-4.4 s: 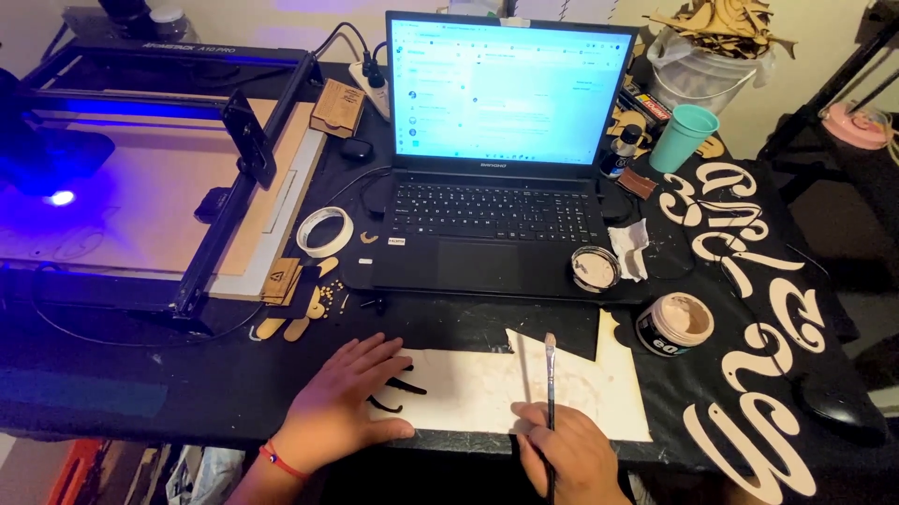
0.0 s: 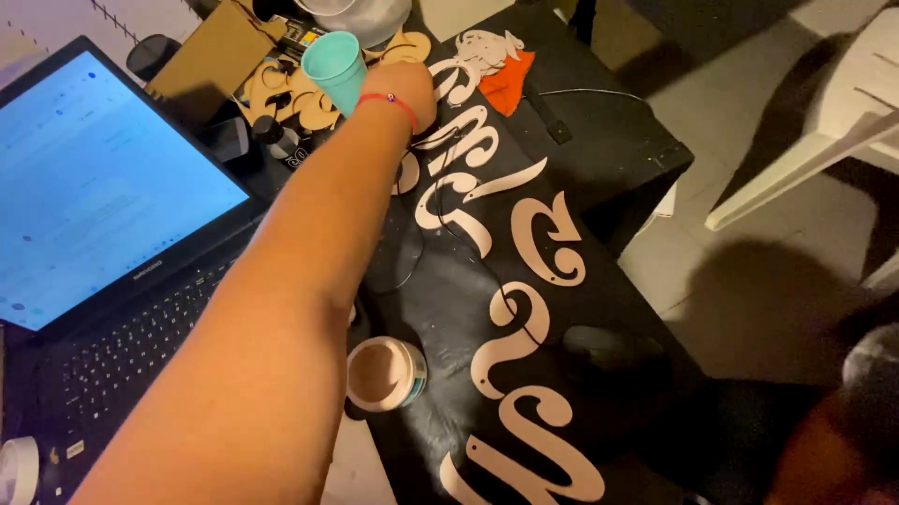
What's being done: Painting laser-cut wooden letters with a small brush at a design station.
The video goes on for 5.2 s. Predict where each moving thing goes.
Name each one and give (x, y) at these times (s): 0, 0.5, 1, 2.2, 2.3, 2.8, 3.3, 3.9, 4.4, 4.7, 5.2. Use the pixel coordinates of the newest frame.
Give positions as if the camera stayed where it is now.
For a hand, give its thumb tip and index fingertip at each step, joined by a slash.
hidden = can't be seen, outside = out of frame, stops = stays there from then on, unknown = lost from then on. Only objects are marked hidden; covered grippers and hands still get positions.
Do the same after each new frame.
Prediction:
wooden script letter D: (449, 81) (466, 53) (90, 256) outside outside outside outside outside outside outside outside
left hand: (412, 103)/(415, 103) (439, 75)/(420, 66) outside/(40, 312) outside outside outside outside outside outside outside outside

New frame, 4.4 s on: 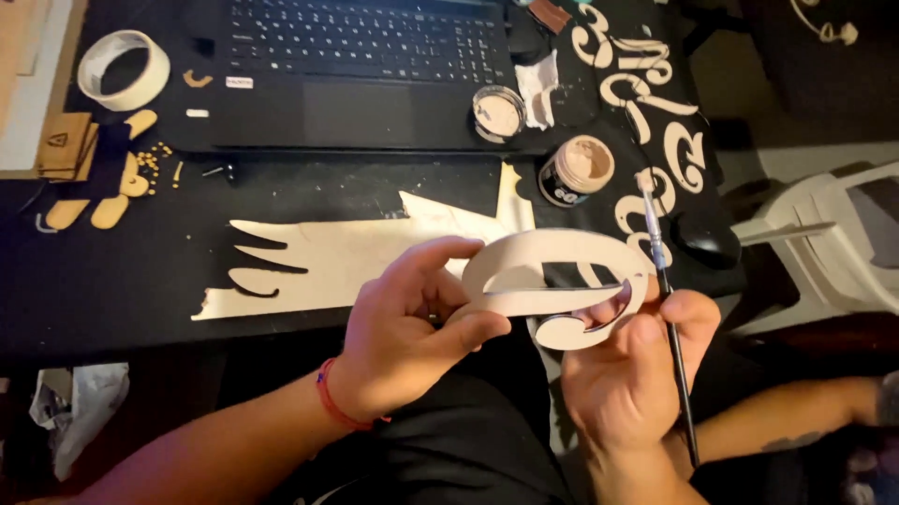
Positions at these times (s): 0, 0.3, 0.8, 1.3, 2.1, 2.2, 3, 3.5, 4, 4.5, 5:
black-handled paintbrush: (669, 316) (683, 312) (730, 267) (605, 210) (618, 201) (617, 205) (679, 214) (601, 195) (615, 196) (561, 239) (611, 225)
wooden script letter D: (558, 288) (564, 290) (563, 226) (502, 171) (516, 183) (515, 187) (489, 187) (488, 195) (489, 198) (489, 195) (494, 208)
left hand: (500, 328)/(475, 252) (500, 334)/(489, 259) (493, 229)/(502, 247) (435, 186)/(456, 189) (452, 212)/(468, 207) (453, 211)/(469, 204) (453, 207)/(474, 216) (450, 210)/(463, 226) (448, 209)/(463, 228) (451, 209)/(461, 229) (452, 219)/(468, 234)
right hand: (643, 330)/(665, 317) (646, 307)/(675, 303) (688, 263)/(703, 250) (563, 214)/(598, 204) (589, 214)/(616, 204) (582, 210)/(614, 206) (671, 226)/(688, 226) (601, 190)/(576, 195) (618, 198)/(594, 198) (544, 258)/(539, 240) (595, 230)/(572, 223)

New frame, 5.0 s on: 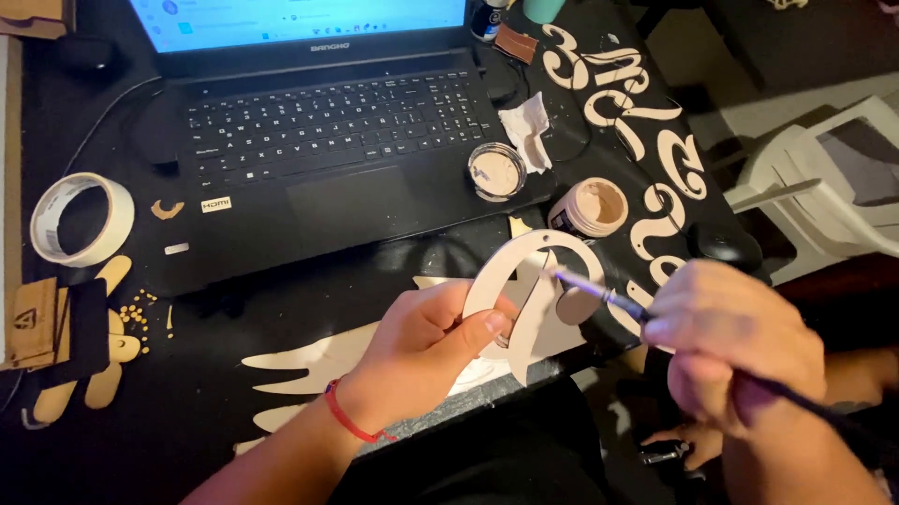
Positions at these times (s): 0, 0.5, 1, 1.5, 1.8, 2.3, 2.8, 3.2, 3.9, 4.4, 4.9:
black-handled paintbrush: (709, 351) (731, 311) (688, 319) (702, 325) (719, 339) (659, 403) (655, 426) (679, 360) (686, 329) (640, 380) (635, 381)
wooden script letter D: (534, 297) (537, 302) (539, 302) (536, 303) (533, 299) (523, 283) (522, 273) (530, 287) (528, 288) (538, 303) (538, 300)
left hand: (493, 320)/(511, 328) (493, 324)/(512, 337) (495, 322)/(510, 335) (497, 321)/(510, 339) (496, 316)/(508, 338) (489, 306)/(503, 317) (491, 300)/(501, 316) (496, 310)/(500, 335) (489, 310)/(494, 335) (498, 322)/(508, 343) (496, 317)/(508, 334)
right hand: (698, 368)/(651, 337) (772, 334)/(719, 312) (754, 338)/(703, 316) (754, 356)/(711, 322) (771, 399)/(732, 358) (649, 412)/(618, 387) (640, 441)/(607, 416) (664, 366)/(636, 340) (713, 359)/(672, 333) (632, 389)/(609, 363) (626, 385)/(600, 377)

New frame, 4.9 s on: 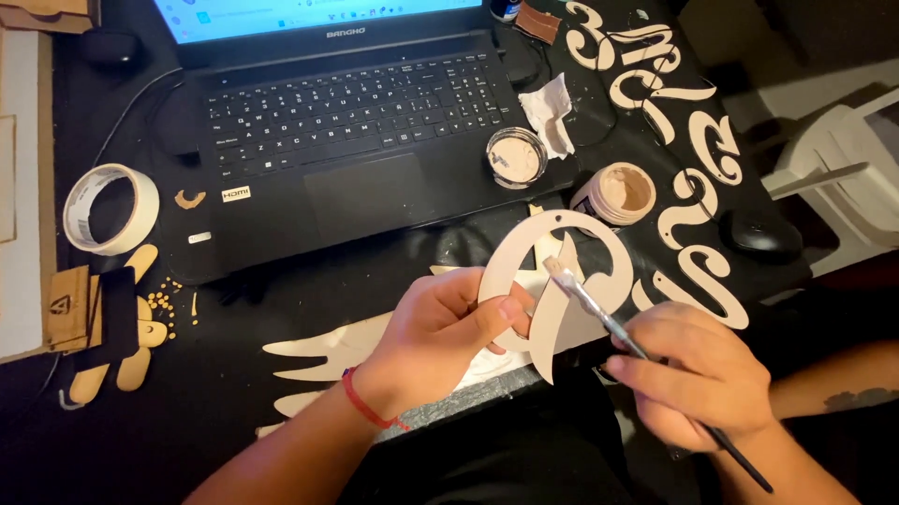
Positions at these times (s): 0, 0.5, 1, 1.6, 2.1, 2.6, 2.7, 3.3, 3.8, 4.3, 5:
black-handled paintbrush: (657, 370) (708, 374) (741, 354) (756, 348) (760, 350) (808, 237) (758, 254) (677, 264) (702, 257) (657, 270) (697, 290)
wooden script letter D: (555, 286) (556, 288) (556, 292) (556, 298) (558, 298) (554, 286) (551, 281) (567, 291) (588, 242) (557, 249) (485, 264)
left hand: (511, 303)/(523, 321) (513, 308)/(524, 332) (514, 313)/(525, 330) (515, 320)/(530, 333) (514, 320)/(529, 331) (517, 308)/(533, 301) (513, 297)/(532, 294) (523, 301)/(537, 287) (536, 331)/(505, 225) (528, 318)/(486, 210) (452, 328)/(535, 299)
right hand: (647, 374)/(619, 365) (689, 362)/(655, 371) (738, 366)/(699, 363) (762, 372)/(723, 379) (756, 356)/(726, 363) (800, 311)/(749, 308) (759, 322)/(725, 307) (623, 294)/(671, 290) (640, 272)/(688, 287) (587, 302)/(636, 313) (625, 312)/(673, 292)

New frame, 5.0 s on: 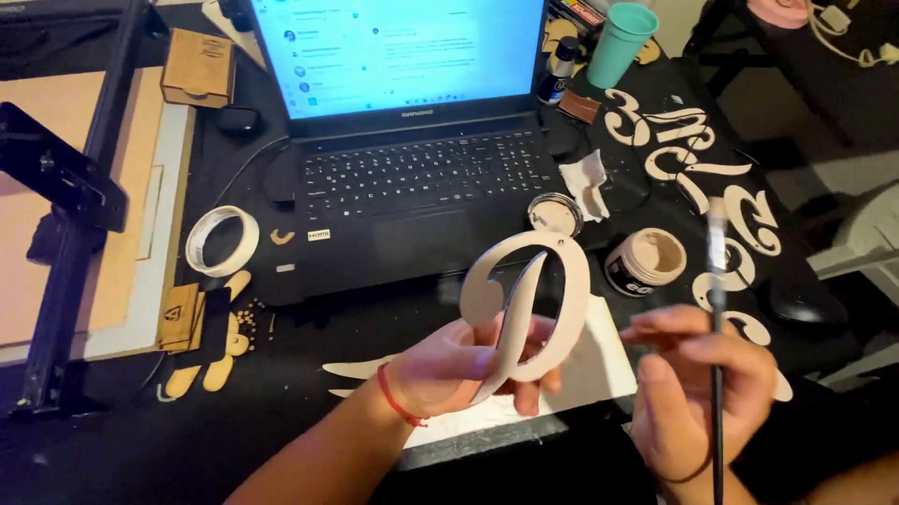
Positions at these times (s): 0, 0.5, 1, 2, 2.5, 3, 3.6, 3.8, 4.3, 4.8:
black-handled paintbrush: (716, 351) (671, 345) (708, 336) (701, 341) (740, 313) (729, 316) (702, 321) (726, 316) (690, 335) (740, 339)
wooden script letter D: (525, 311) (543, 324) (593, 299) (587, 273) (624, 369) (594, 318) (595, 316) (602, 327) (598, 316) (606, 335)
left hand: (495, 360)/(568, 347) (499, 366)/(573, 387) (530, 333)/(568, 382) (536, 324)/(532, 346) (550, 368)/(544, 414) (569, 381)/(549, 419) (567, 380)/(532, 405) (570, 389)/(511, 390) (560, 374)/(533, 398) (568, 390)/(516, 398)
right hand: (651, 365)/(695, 350) (606, 358)/(649, 338) (644, 341)/(695, 337) (639, 339)/(682, 331) (683, 329)/(728, 323) (668, 310)/(709, 311) (637, 337)/(697, 312) (661, 303)/(718, 308) (627, 350)/(686, 354) (715, 307)/(745, 336)

